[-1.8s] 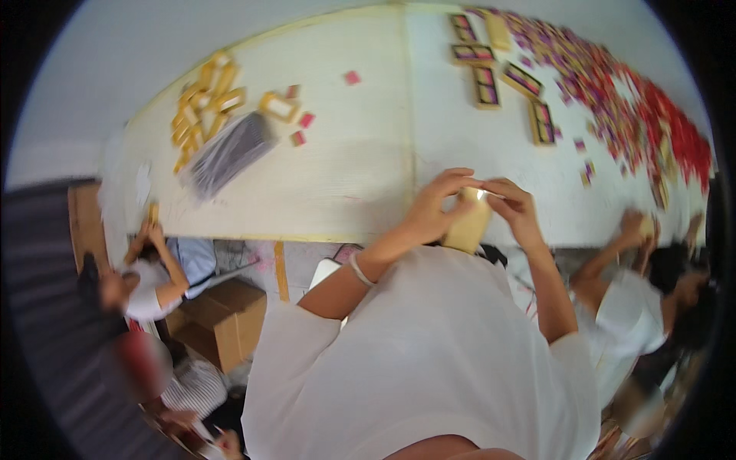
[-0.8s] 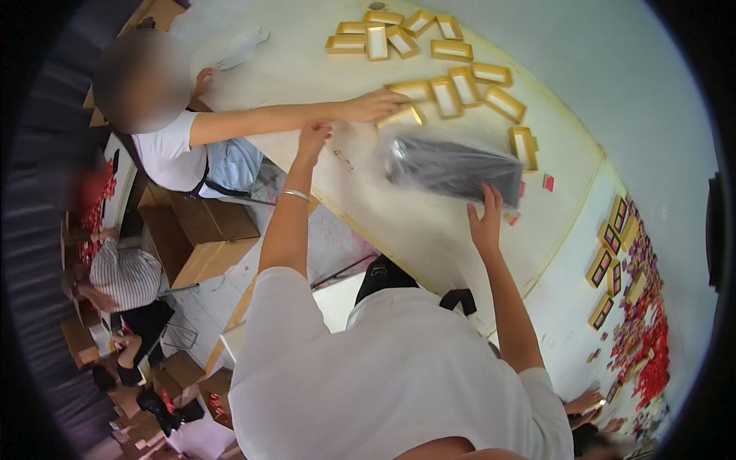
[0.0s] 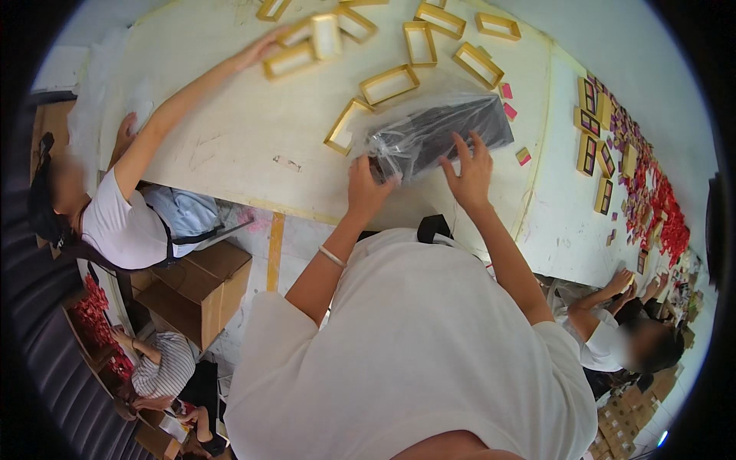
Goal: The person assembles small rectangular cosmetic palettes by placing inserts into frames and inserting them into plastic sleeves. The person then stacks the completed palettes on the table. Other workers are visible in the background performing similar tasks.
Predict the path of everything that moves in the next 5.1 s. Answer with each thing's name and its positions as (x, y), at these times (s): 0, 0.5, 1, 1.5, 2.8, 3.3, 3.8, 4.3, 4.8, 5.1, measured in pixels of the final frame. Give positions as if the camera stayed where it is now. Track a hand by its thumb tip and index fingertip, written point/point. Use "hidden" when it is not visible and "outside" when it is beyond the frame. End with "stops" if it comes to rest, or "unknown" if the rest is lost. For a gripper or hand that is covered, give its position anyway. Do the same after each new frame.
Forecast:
clear plastic bag of dark inserts: (439, 137) (450, 130) (453, 138) (483, 145) (462, 174) (454, 126) (455, 173) (457, 195) (397, 188) (353, 152)
stack of dark plastic inserts: hidden hidden hidden hidden hidden hidden (384, 164) (339, 177) (330, 195) (272, 169)
open gold box: (389, 85) (389, 85) (389, 85) (389, 85) (389, 85) (389, 85) (389, 85) (389, 85) (389, 85) (409, 90)
left hand: (393, 175)/(374, 159) (391, 154)/(378, 145) (409, 144)/(397, 143) (435, 194)/(420, 160) (398, 179)/(397, 171) (367, 152)/(368, 139) (405, 175)/(387, 146) (335, 168)/(347, 146) (329, 184)/(340, 177) (268, 157)/(260, 145)
right hand: (440, 160)/(454, 135) (397, 148)/(400, 137) (463, 147)/(486, 128) (465, 161)/(455, 140) (515, 158)/(513, 159) (554, 99)/(551, 107) (388, 143)/(397, 146) (466, 167)/(483, 142) (436, 173)/(461, 157) (421, 108)/(425, 91)

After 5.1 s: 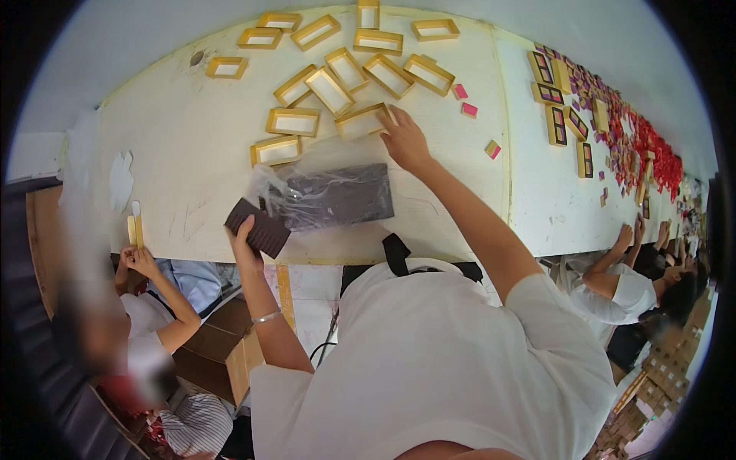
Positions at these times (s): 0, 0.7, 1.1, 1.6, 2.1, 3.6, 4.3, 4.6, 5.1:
stack of dark plastic inserts: (258, 228) (462, 190) (435, 202) (443, 186) (432, 206) (444, 193) (433, 131) (402, 96) (439, 140)
open gold box: (363, 122) (488, 158) (488, 158) (474, 178) (468, 185) (520, 179) stops
open gold box: (428, 75) (428, 75) (428, 75) (428, 75) (428, 75) (428, 75) (428, 75) (424, 69) (459, 123)
dark plastic insert: hidden hidden (513, 165) (478, 176) (469, 183) (521, 179) stops
dark plastic insert: hidden hidden hidden hidden hidden hidden (470, 119) (430, 73) (468, 129)
left hand: (252, 218)/(242, 207) (462, 195)/(448, 159) (440, 190)/(434, 183) (446, 170)/(445, 172) (435, 191)/(435, 194) (447, 182)/(438, 166) (432, 116)/(420, 108) (403, 78)/(391, 74) (449, 124)/(441, 115)
right hand: (380, 134)/(380, 117) (479, 206)/(477, 177) (504, 180)/(514, 157) (476, 183)/(461, 174) (465, 195)/(462, 170) (485, 176)/(492, 156) (476, 111)/(472, 104) (431, 84)/(431, 67) (470, 143)/(468, 126)

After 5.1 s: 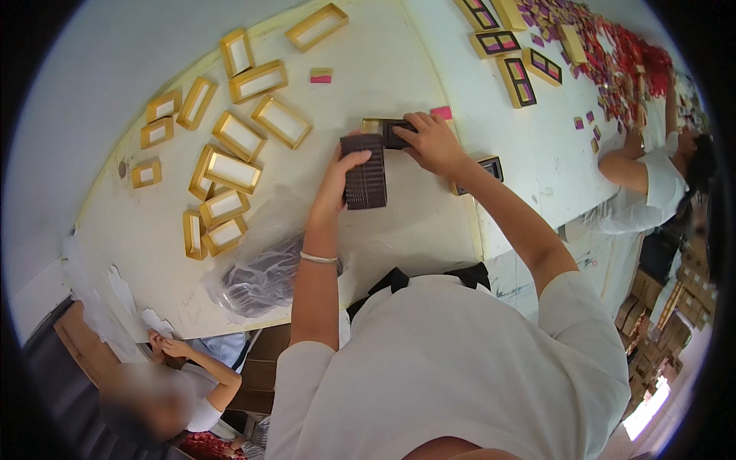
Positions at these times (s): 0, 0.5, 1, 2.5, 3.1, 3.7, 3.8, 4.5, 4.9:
stack of dark plastic inserts: (363, 171) (363, 180) (341, 137) (345, 182) (344, 209) (374, 221) (375, 219) (316, 166) (398, 185)
open gold box: (386, 131) (396, 141) (389, 135) (364, 163) (357, 172) (513, 137) stops
open gold box: (282, 121) (282, 121) (282, 121) (282, 121) (282, 121) (282, 121) (282, 121) (280, 119) (353, 142)
dark plastic insert: (399, 133) (396, 139) (389, 133) (366, 162) (359, 171) (517, 139) stops
dark plastic insert: hidden hidden hidden hidden hidden hidden hidden (367, 121) (368, 140)
left hand: (365, 153)/(360, 133) (364, 165)/(358, 145) (348, 120)/(351, 118) (344, 165)/(345, 147) (337, 191)/(347, 184) (359, 211)/(365, 187) (361, 209)/(365, 184) (327, 163)/(290, 136) (410, 192)/(380, 152)
right hand: (408, 150)/(398, 131) (423, 136)/(427, 115) (391, 162)/(396, 131) (395, 187)/(388, 177) (383, 183)/(381, 170) (524, 153)/(521, 137) (519, 152)/(517, 135) (364, 119)/(364, 103) (374, 148)/(369, 131)

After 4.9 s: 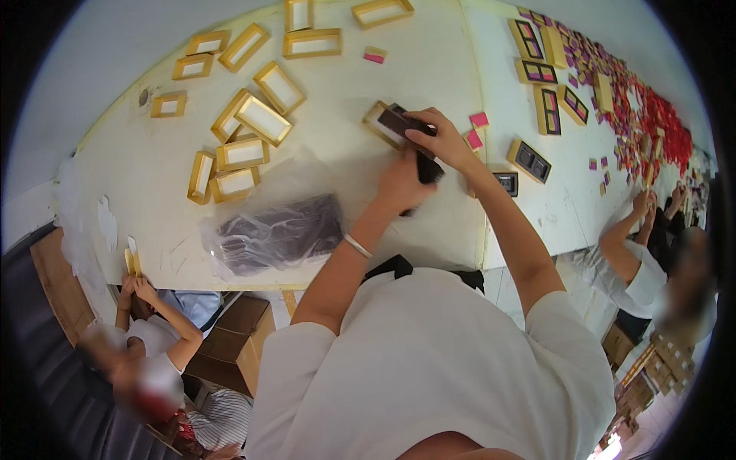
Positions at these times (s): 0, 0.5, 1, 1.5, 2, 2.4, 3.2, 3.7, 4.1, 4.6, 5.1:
stack of dark plastic inserts: (421, 175) (398, 170) (402, 218) (381, 184) (385, 172) (385, 219) (391, 217) (393, 217) (431, 226) (393, 185) (311, 162)
open gold box: (389, 124) (425, 171) (418, 166) (419, 178) (416, 186) (424, 188) (426, 189) (420, 186) (478, 195) (534, 184) (534, 184)
dark plastic insert: (406, 124) (440, 163) (422, 158) (417, 182) (417, 176) (424, 187) (427, 188) (422, 186) (478, 195) (538, 186) (538, 186)
left hand: (431, 184)/(411, 140) (418, 165)/(406, 128) (416, 211)/(406, 178) (398, 180)/(395, 142) (406, 170)/(412, 146) (396, 208)/(403, 181) (404, 208)/(405, 178) (405, 211)/(402, 179) (442, 215)/(443, 190) (388, 175)/(373, 142) (298, 149)/(292, 138)
right hand: (410, 133)/(407, 117) (440, 180)/(437, 161) (430, 176)/(427, 162) (418, 198)/(420, 179) (428, 193)/(424, 188) (428, 207)/(425, 191) (456, 207)/(441, 193) (446, 210)/(438, 190) (495, 208)/(492, 199) (416, 201)/(412, 161) (359, 142)/(355, 121)

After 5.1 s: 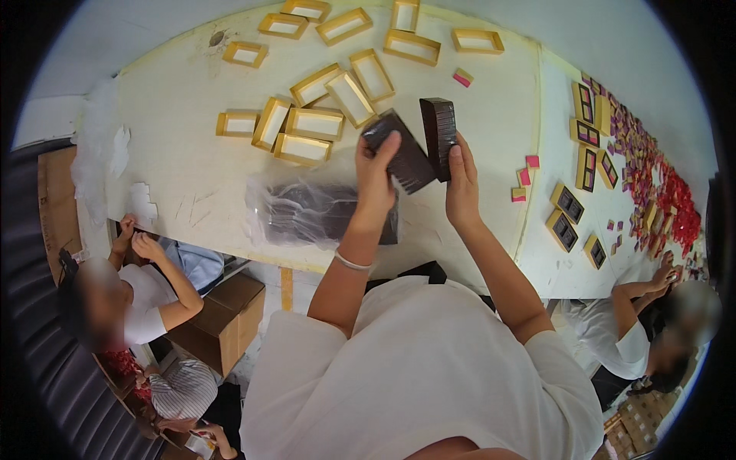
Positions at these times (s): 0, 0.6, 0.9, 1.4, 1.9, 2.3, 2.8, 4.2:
stack of dark plastic inserts: (399, 151) (375, 155) (419, 187) (454, 196) (446, 191) (456, 197) (460, 194) (438, 223)
open gold box: (351, 99) (404, 157) (466, 184) (488, 181) (483, 192) (479, 190) (490, 198) (522, 242)
dark plastic insert: (438, 138) (406, 137) (481, 178) (488, 192) (492, 194) (480, 189) (490, 197) (523, 242)
left hand: (394, 134)/(386, 123) (398, 148)/(386, 136) (439, 173)/(434, 172) (459, 174)/(457, 174) (453, 169)/(453, 172) (465, 177)/(459, 171) (475, 180)/(465, 169) (448, 207)/(449, 203)
right hand: (453, 147)/(448, 129) (416, 138)/(412, 128) (486, 189)/(484, 172) (502, 204)/(492, 192) (504, 207)/(497, 191) (484, 216)/(485, 188) (501, 225)/(498, 198) (526, 262)/(530, 243)

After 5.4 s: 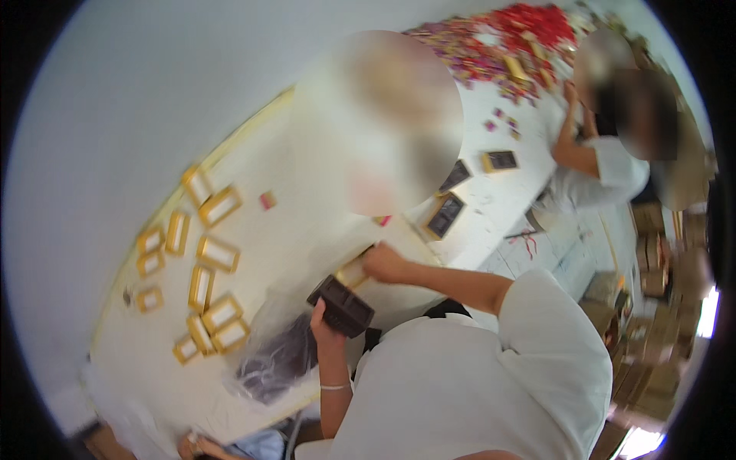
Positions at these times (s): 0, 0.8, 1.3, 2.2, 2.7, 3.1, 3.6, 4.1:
stack of dark plastic inserts: (342, 306) (354, 297) (343, 312) (345, 308) (342, 312) (341, 321) (350, 304) (314, 288)
open gold box: (355, 270) (374, 270) (358, 276) (357, 282) (349, 282) (394, 276) (431, 206) (431, 206)
dark plastic insert: hidden hidden (372, 262) (358, 281) (351, 281) (396, 275) (433, 205) (433, 205)
left hand: (318, 299)/(333, 284) (339, 295)/(336, 280) (343, 296)/(328, 283) (341, 291)/(335, 280) (336, 296)/(330, 286) (328, 307)/(338, 297) (334, 294)/(334, 282) (303, 284)/(287, 271)
right hand: (371, 268)/(373, 267) (358, 296)/(349, 278) (386, 266)/(372, 258) (382, 282)/(365, 276) (371, 297)/(358, 279) (414, 288)/(405, 271) (404, 259)/(400, 232) (325, 280)/(314, 270)

